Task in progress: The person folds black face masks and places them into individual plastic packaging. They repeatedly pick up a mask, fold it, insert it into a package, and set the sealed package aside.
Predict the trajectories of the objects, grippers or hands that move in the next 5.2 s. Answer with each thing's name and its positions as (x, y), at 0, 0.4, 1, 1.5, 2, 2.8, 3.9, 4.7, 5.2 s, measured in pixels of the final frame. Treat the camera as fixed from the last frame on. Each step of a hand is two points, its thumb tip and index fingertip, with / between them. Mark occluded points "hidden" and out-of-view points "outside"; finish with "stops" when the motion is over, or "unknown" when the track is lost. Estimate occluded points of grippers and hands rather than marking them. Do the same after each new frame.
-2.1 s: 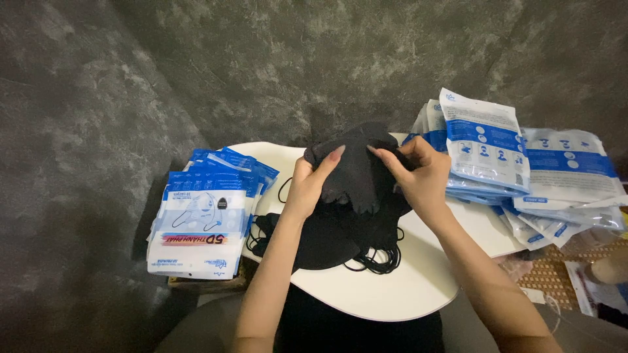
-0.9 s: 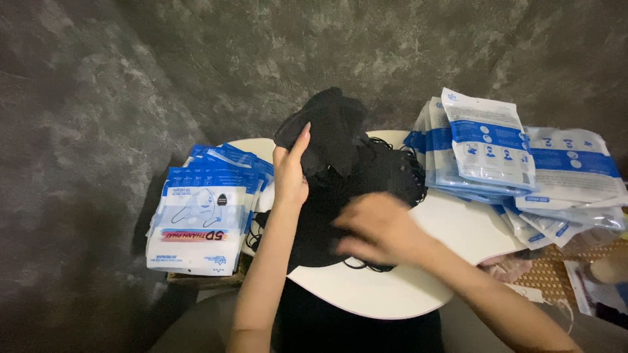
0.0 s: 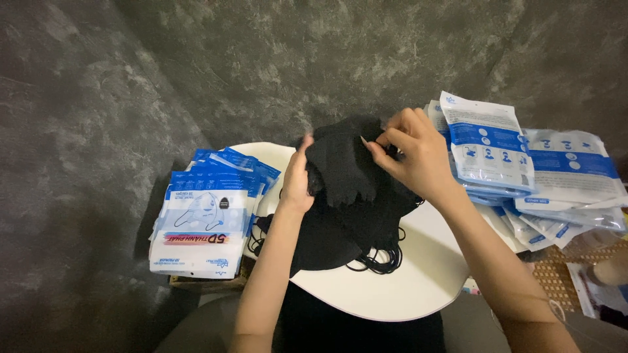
stack of black face masks: (343, 162) (341, 154) (337, 148) (339, 150) (344, 152) (344, 164) (337, 152) (336, 155) (322, 142)
left hand: (307, 139)/(323, 139) (328, 139)/(316, 139) (321, 140)/(316, 134) (325, 141)/(320, 133) (329, 144)/(326, 137) (340, 151)/(333, 144) (322, 148)/(324, 138) (321, 139)/(308, 140) (303, 131)/(298, 132)
right hand: (369, 143)/(382, 145) (379, 155)/(396, 145) (337, 264)/(328, 247) (343, 264)/(346, 255) (343, 258)/(349, 253) (375, 145)/(384, 144) (377, 285)/(360, 270) (367, 159)/(377, 151) (313, 252)/(302, 246)

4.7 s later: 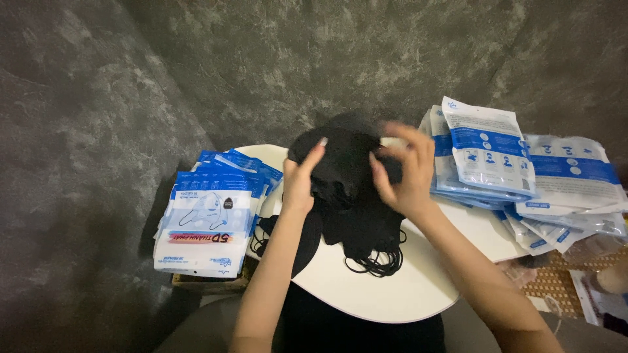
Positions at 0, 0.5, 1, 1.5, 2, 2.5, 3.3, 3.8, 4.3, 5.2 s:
stack of black face masks: (339, 157) (326, 144) (336, 119) (372, 139) (376, 149) (360, 154) (357, 163) (362, 149) (352, 167) (358, 171)
left hand: (325, 141)/(312, 143) (307, 133)/(302, 134) (315, 107)/(301, 110) (356, 121)/(354, 121) (363, 129)/(357, 131) (345, 139)/(340, 137) (344, 141)/(343, 134) (362, 164)/(335, 113) (339, 151)/(337, 127) (355, 159)/(353, 131)
right hand: (370, 161)/(380, 153) (316, 252)/(305, 246) (366, 208)/(355, 199) (369, 216)/(365, 198) (367, 219)/(362, 206) (373, 221)/(372, 212) (357, 135)/(370, 123) (382, 136)/(371, 133) (358, 141)/(366, 151) (368, 147)/(358, 153)

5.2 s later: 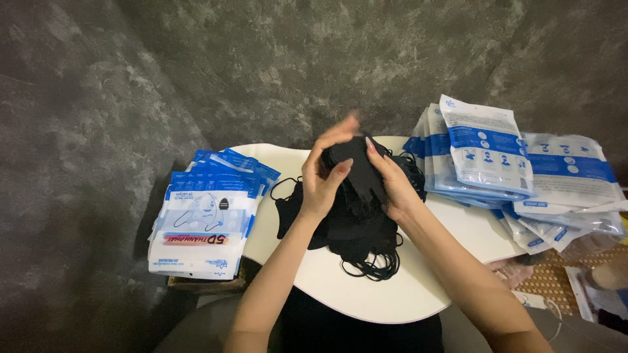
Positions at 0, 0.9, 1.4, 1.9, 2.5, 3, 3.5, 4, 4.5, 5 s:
stack of black face masks: (355, 172) (356, 178) (358, 182) (355, 188) (351, 181) (358, 176) (358, 181) (352, 171) (359, 181) (356, 167)
left hand: (352, 160)/(350, 131) (337, 160)/(344, 155) (335, 159)/(346, 153) (346, 161)/(357, 157) (344, 157)/(342, 151) (357, 179)/(327, 115) (365, 182)/(358, 143) (334, 152)/(337, 128) (367, 182)/(359, 142) (335, 148)/(339, 145)
right hand: (366, 146)/(355, 152) (371, 190)/(370, 116) (365, 175)/(372, 123) (365, 177)/(362, 151) (371, 174)/(371, 116) (370, 150)/(353, 151) (361, 152)/(346, 159) (355, 159)/(353, 152) (365, 158)/(345, 172) (363, 164)/(370, 138)

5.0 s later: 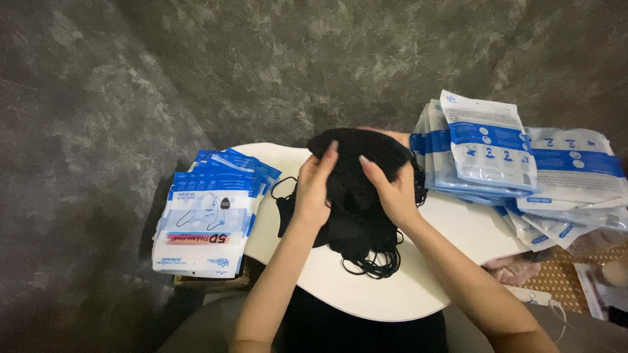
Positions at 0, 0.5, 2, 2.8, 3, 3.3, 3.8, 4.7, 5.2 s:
stack of black face masks: (357, 165) (356, 183) (365, 154) (366, 157) (365, 162) (383, 171) (405, 213) (396, 220) (400, 223)
blue and white plastic mask package: (201, 225) (201, 225) (206, 234) (303, 108) (312, 124) (335, 149) (363, 168) stops
left hand: (335, 146)/(340, 142) (347, 154)/(357, 153) (224, 296)/(226, 216) (279, 133)/(286, 117) (282, 145)/(294, 130) (329, 167)/(287, 146) (360, 217)/(366, 189) (343, 205)/(357, 187) (349, 213)/(362, 197)
right hand: (364, 162)/(371, 135) (356, 192)/(356, 148) (374, 145)/(368, 134) (377, 139)/(370, 133) (373, 145)/(368, 142) (390, 159)/(394, 149) (416, 203)/(415, 192) (402, 212)/(402, 196) (406, 214)/(404, 198)

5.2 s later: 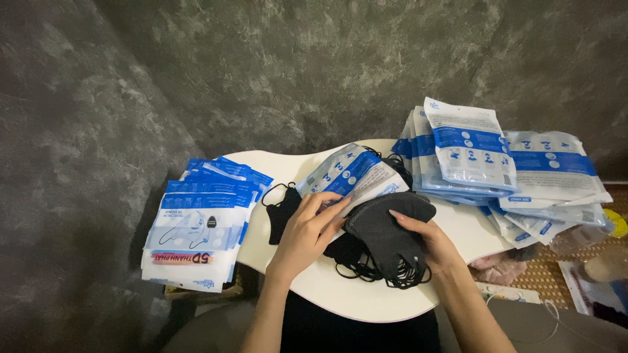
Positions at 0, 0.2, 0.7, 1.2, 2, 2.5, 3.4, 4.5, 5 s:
stack of black face masks: (389, 227) (394, 226) (381, 232) (380, 235) (386, 230) (385, 213) (357, 164) (353, 165) (345, 166)
blue and white plastic mask package: (351, 179) (353, 178) (352, 178) (354, 176) (354, 174) (334, 180) (314, 124) (304, 129) (302, 128)
left hand: (339, 219)/(351, 203) (339, 223)/(352, 202) (336, 214)/(344, 204) (337, 215)/(345, 212) (338, 223)/(344, 191) (350, 224)/(364, 205) (329, 183)/(317, 182) (328, 152)/(309, 142) (328, 159)/(308, 146)
right hand: (395, 218)/(392, 203) (400, 216)/(395, 204) (390, 224)/(388, 206) (386, 229)/(390, 208) (396, 226)/(389, 210) (390, 188)/(382, 183) (356, 142)/(356, 133) (346, 154)/(353, 139) (350, 163)/(353, 157)

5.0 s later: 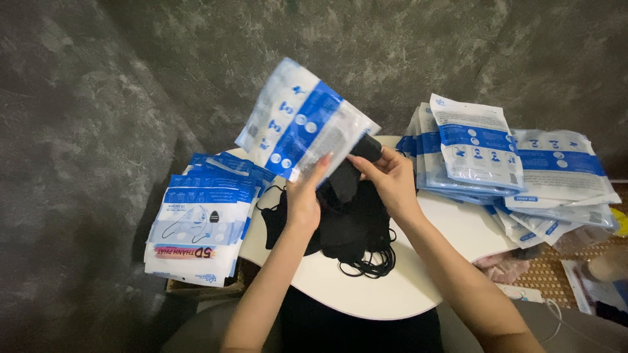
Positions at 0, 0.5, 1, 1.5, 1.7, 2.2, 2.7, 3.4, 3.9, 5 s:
blue and white plastic mask package: (305, 123) (308, 130) (330, 136) (334, 138) (334, 137) (315, 139) (307, 141) (324, 152) (411, 116) (569, 167)
left hand: (331, 155)/(311, 141) (338, 164)/(321, 149) (362, 179)/(348, 159) (346, 163)/(338, 150) (350, 167)/(336, 151) (331, 160)/(319, 147) (324, 160)/(307, 150) (333, 186)/(312, 161) (313, 188)/(307, 166) (316, 201)/(320, 189)
right hand: (353, 159)/(356, 153) (354, 158)/(353, 157) (347, 161)/(349, 157) (348, 165)/(349, 160) (343, 164)/(346, 158) (359, 155)/(355, 155) (388, 144)/(378, 143) (362, 143)/(359, 144) (442, 141)/(439, 148) (578, 175)/outside

